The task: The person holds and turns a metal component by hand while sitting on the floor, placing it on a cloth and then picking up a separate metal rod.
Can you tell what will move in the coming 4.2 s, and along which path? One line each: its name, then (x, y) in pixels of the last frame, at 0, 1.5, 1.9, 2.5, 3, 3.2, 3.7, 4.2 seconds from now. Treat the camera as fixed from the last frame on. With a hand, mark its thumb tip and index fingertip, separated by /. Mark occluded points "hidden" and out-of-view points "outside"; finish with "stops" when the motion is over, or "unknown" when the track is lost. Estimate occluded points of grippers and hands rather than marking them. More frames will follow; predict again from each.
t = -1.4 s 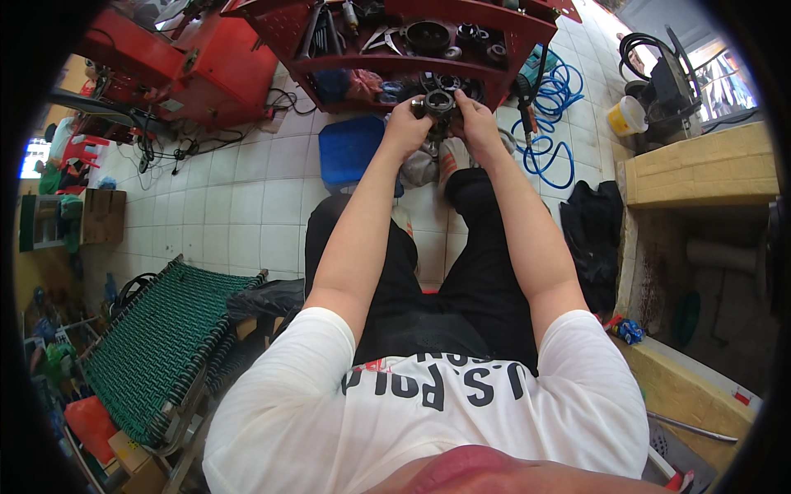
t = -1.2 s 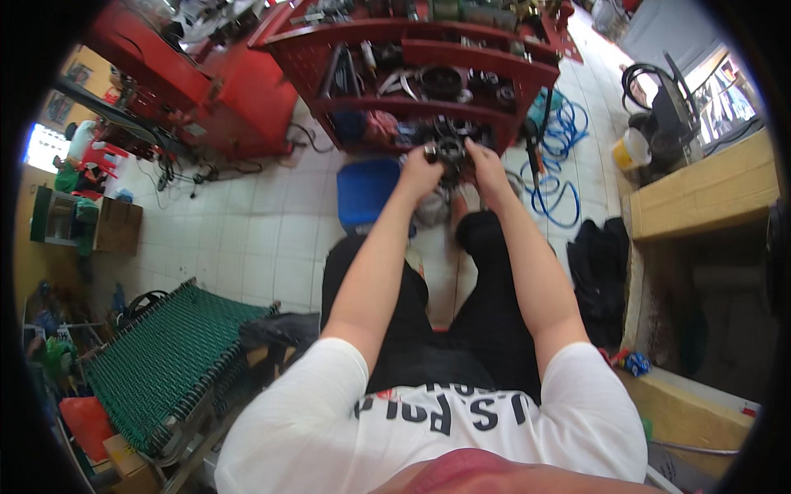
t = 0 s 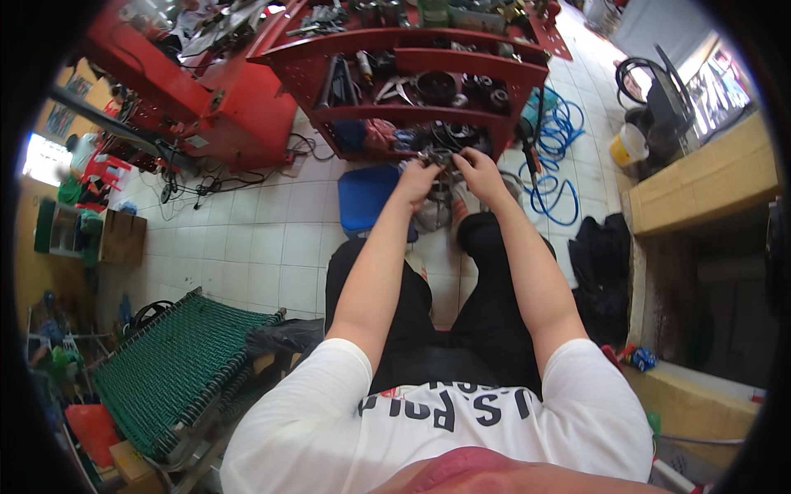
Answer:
metal bearing puller assembly: (440, 165) (439, 170) (441, 171) (438, 170) (439, 173) (439, 172) (442, 170) (416, 166)
left hand: (445, 163)/(449, 160) (445, 162)/(449, 162) (442, 163)/(447, 162) (443, 163)/(446, 164) (442, 164)/(449, 162) (441, 162)/(447, 162) (444, 164)/(448, 162) (403, 147)/(412, 147)
right hand: (456, 158)/(459, 163) (457, 156)/(454, 167) (454, 154)/(456, 155) (456, 151)/(449, 171) (453, 151)/(450, 160) (455, 151)/(450, 167) (457, 149)/(447, 164) (435, 181)/(443, 183)

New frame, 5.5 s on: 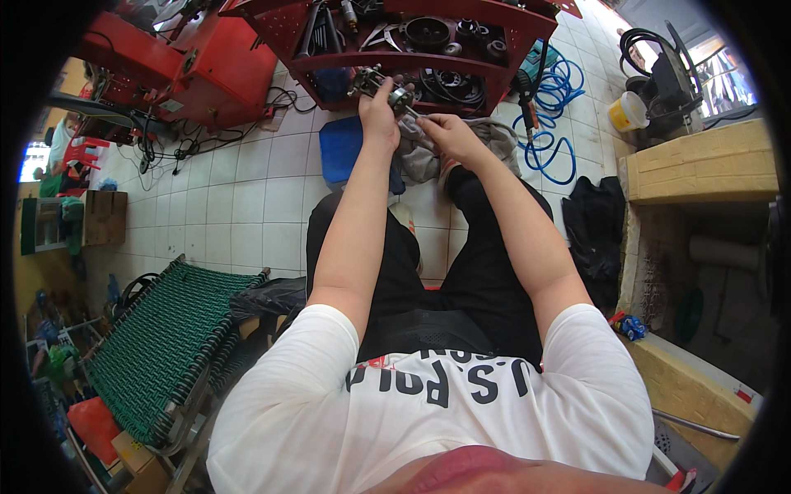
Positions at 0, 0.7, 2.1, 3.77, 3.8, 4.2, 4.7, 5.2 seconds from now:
metal bearing puller assembly: (386, 91) (382, 93) (415, 108) (426, 112) stops
left hand: (385, 80)/(388, 75) (375, 79)/(376, 77) (420, 104)/(424, 110) (431, 112)/(433, 116) stops
right hand: (419, 118)/(420, 132) (419, 125)/(422, 130) (439, 98)/(432, 113) (444, 103)/(443, 113) stops

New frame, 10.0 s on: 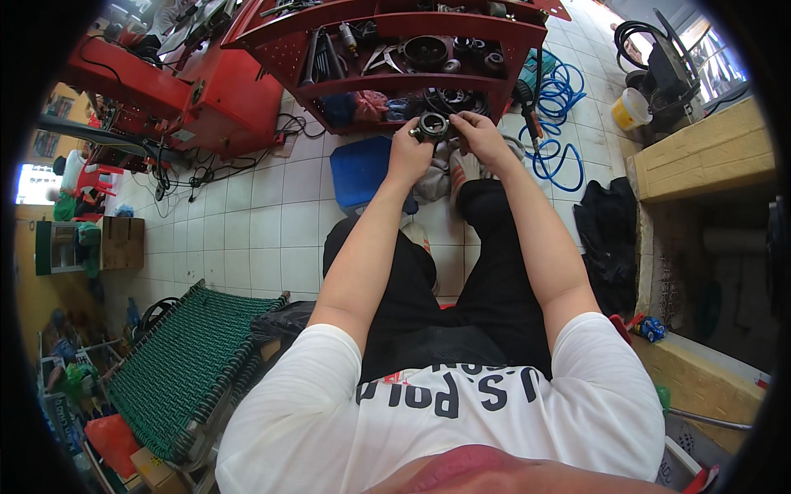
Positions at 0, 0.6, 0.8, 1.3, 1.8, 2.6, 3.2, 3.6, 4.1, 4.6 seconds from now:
right hand: (451, 115)/(445, 125) (452, 116)/(450, 123) (454, 116)/(451, 125) (454, 116)/(451, 125) (466, 107)/(452, 119) (486, 99)/(460, 108) (456, 121)/(452, 124) stops

